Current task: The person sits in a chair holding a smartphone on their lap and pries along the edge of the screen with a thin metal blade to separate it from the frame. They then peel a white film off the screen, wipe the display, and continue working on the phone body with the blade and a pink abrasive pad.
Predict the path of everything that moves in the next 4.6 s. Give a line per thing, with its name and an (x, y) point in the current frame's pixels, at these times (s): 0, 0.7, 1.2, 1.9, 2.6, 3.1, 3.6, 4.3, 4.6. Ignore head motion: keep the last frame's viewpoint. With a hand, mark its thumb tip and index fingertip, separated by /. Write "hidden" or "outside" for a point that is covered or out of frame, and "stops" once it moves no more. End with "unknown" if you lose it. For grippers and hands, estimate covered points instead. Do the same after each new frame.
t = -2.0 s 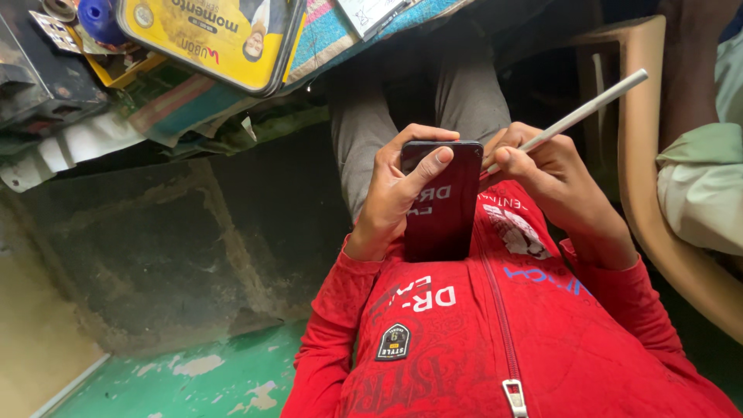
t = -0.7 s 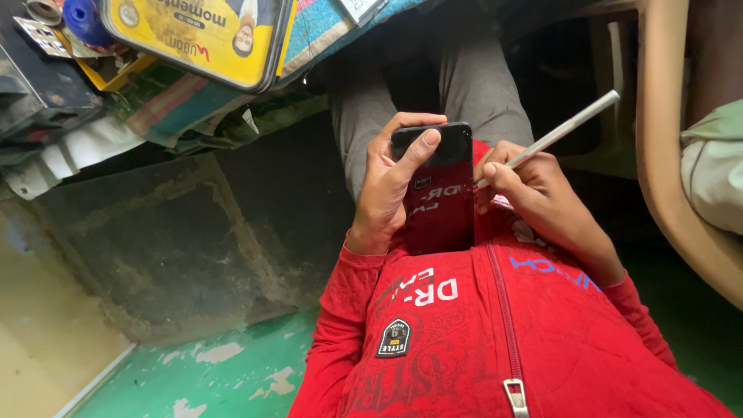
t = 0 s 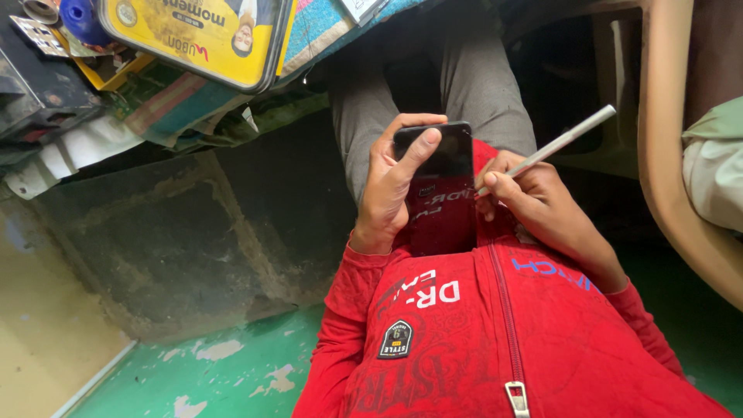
smartphone: (440, 189) (445, 149) (452, 169) (443, 175) stops
thin metal blade tool: (543, 152) (548, 69) (589, 88) (647, 140) (642, 136) (647, 146) (648, 170) (643, 153) (632, 188)
left hand: (433, 135)/(437, 121) (401, 134)/(455, 86) (385, 114)/(439, 81) (375, 112)/(421, 82) (373, 109)/(419, 78) (371, 112)/(421, 84) (368, 116)/(418, 85) (369, 119)/(425, 87) (369, 120)/(420, 83)
right hand: (490, 174)/(485, 191) (511, 98)/(495, 122) (529, 119)/(509, 146) (562, 154)/(540, 158) (553, 154)/(532, 160) (552, 157)/(531, 158) (546, 179)/(527, 166) (542, 175)/(520, 167) (538, 195)/(520, 174)

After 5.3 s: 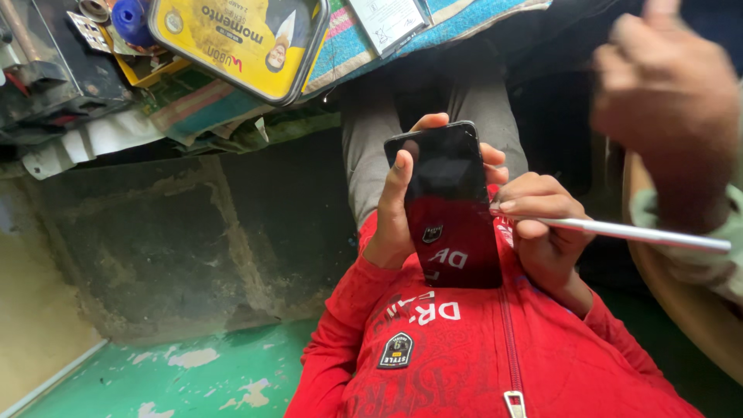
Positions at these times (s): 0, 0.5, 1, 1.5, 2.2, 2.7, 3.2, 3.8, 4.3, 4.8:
smartphone: (448, 206) (447, 209) (445, 209) (448, 210) (441, 209) (441, 209) (443, 207) (444, 206) (440, 206) (435, 195)
thin metal blade tool: (608, 229) (594, 181) (598, 193) (606, 195) (609, 228) (607, 230) (607, 237) (607, 246) (602, 233) (597, 241)
left hand: (396, 151)/(443, 122) (398, 151)/(444, 124) (400, 152)/(446, 132) (403, 153)/(449, 132) (392, 153)/(437, 128) (390, 154)/(436, 128) (393, 153)/(439, 127) (394, 153)/(440, 127) (400, 154)/(440, 130) (387, 146)/(428, 127)
right hand: (522, 233)/(506, 208) (523, 194)/(498, 206) (533, 197)/(510, 213) (538, 201)/(513, 215) (557, 226)/(527, 231) (549, 223)/(524, 219) (544, 230)/(521, 222) (527, 230)/(518, 223) (510, 224)/(507, 219) (557, 250)/(527, 224)

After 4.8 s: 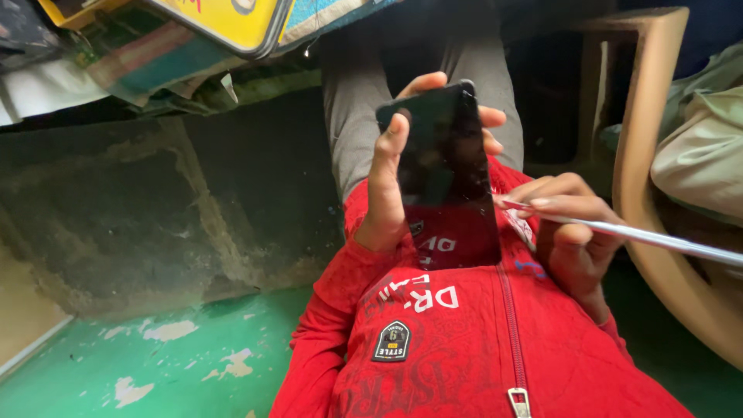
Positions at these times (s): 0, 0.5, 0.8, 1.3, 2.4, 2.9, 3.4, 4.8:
smartphone: (445, 176) (421, 119) (433, 120) (440, 121) (425, 118) (416, 114) (406, 111) (427, 129)
thin metal blade tool: (622, 231) (611, 279) (589, 294) (582, 292) (608, 288) (606, 281) (587, 266) (576, 274)
left hand: (392, 118)/(438, 96) (338, 54)/(374, 19) (339, 53)/(381, 25) (354, 57)/(393, 28) (329, 54)/(380, 20) (318, 50)/(372, 14) (314, 47)/(361, 12) (346, 86)/(352, 38)
right hand: (577, 240)/(542, 210) (540, 240)/(558, 223) (524, 243)/(542, 229) (517, 231)/(531, 221) (528, 219)/(548, 213) (514, 211)/(532, 204) (508, 207)/(525, 203) (534, 200)/(549, 204)

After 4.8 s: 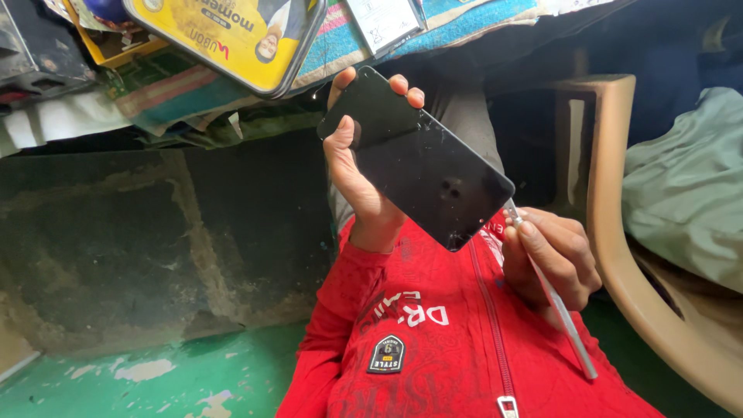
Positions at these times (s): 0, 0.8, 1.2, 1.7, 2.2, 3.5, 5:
smartphone: (417, 159) (416, 164) (417, 166) (406, 177) (406, 205) (418, 219) (422, 220)
thin metal blade tool: (551, 290) (546, 307) (541, 302) (590, 273) (583, 284) (583, 303) (580, 307)
left hand: (347, 120)/(354, 82) (352, 125)/(361, 85) (350, 128)/(354, 88) (358, 132)/(373, 90) (369, 158)/(392, 119) (384, 173)/(414, 137) (391, 172)/(421, 141)
right hand: (511, 224)/(524, 227) (501, 229)/(517, 234) (502, 225)/(515, 231) (499, 256)/(512, 241) (490, 290)/(496, 276) (487, 286)/(496, 272) (489, 279)/(501, 264)

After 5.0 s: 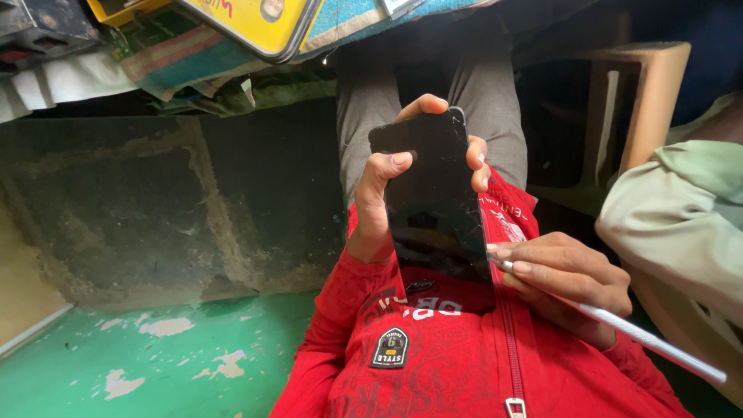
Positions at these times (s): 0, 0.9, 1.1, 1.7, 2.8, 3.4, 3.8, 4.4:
smartphone: (434, 210) (437, 209) (439, 207) (442, 210) (445, 212) (445, 216) (444, 219) (445, 222)
thin metal blade tool: (606, 317) (609, 314) (613, 311) (613, 307) (611, 301) (617, 289) (629, 260) (632, 295)
left hand: (401, 156)/(438, 121) (405, 150)/(442, 115) (407, 146)/(444, 111) (411, 146)/(452, 108) (416, 151)/(453, 117) (417, 151)/(458, 120) (418, 153)/(461, 121) (421, 150)/(464, 123)
right hand: (505, 276)/(520, 263) (505, 267)/(523, 263) (504, 256)/(524, 255) (506, 255)/(530, 245) (508, 251)/(536, 239) (512, 243)/(538, 233) (523, 239)/(536, 226) (523, 264)/(538, 246)

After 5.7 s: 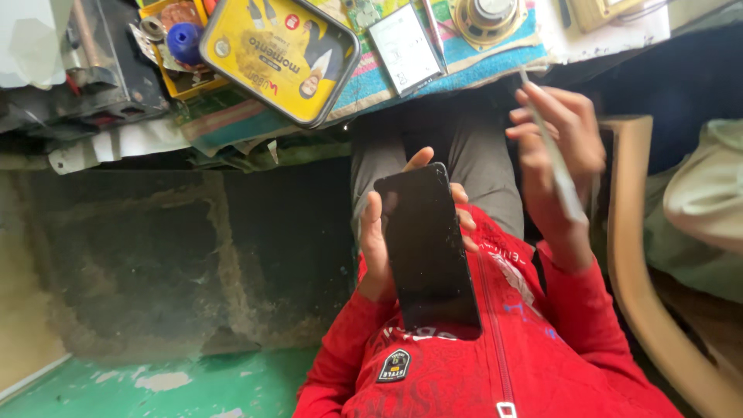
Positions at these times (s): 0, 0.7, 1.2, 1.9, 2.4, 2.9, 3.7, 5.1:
smartphone: (428, 252) (439, 223) (454, 230) (454, 234) (448, 238) (451, 237) (445, 229) (442, 214)
thin metal blade tool: (551, 149) outside (437, 31) stops
cracked black screen panel: hidden hidden hidden (453, 235) (447, 243) (453, 244) (458, 244) (500, 324)
left hand: (362, 192)/(426, 157) (372, 169)/(442, 134) (403, 171)/(470, 172) (402, 170)/(475, 170) (409, 184)/(477, 181) (414, 177)/(470, 183) (414, 172)/(471, 171) (395, 163)/(473, 160)
right hand: (532, 136)/(534, 98) (447, 31)/(435, 19) (452, 171)/(444, 144) (440, 179)/(441, 161) (443, 181)/(443, 171) (450, 182)/(456, 173) (456, 189)/(459, 178) (577, 374)/(549, 352)

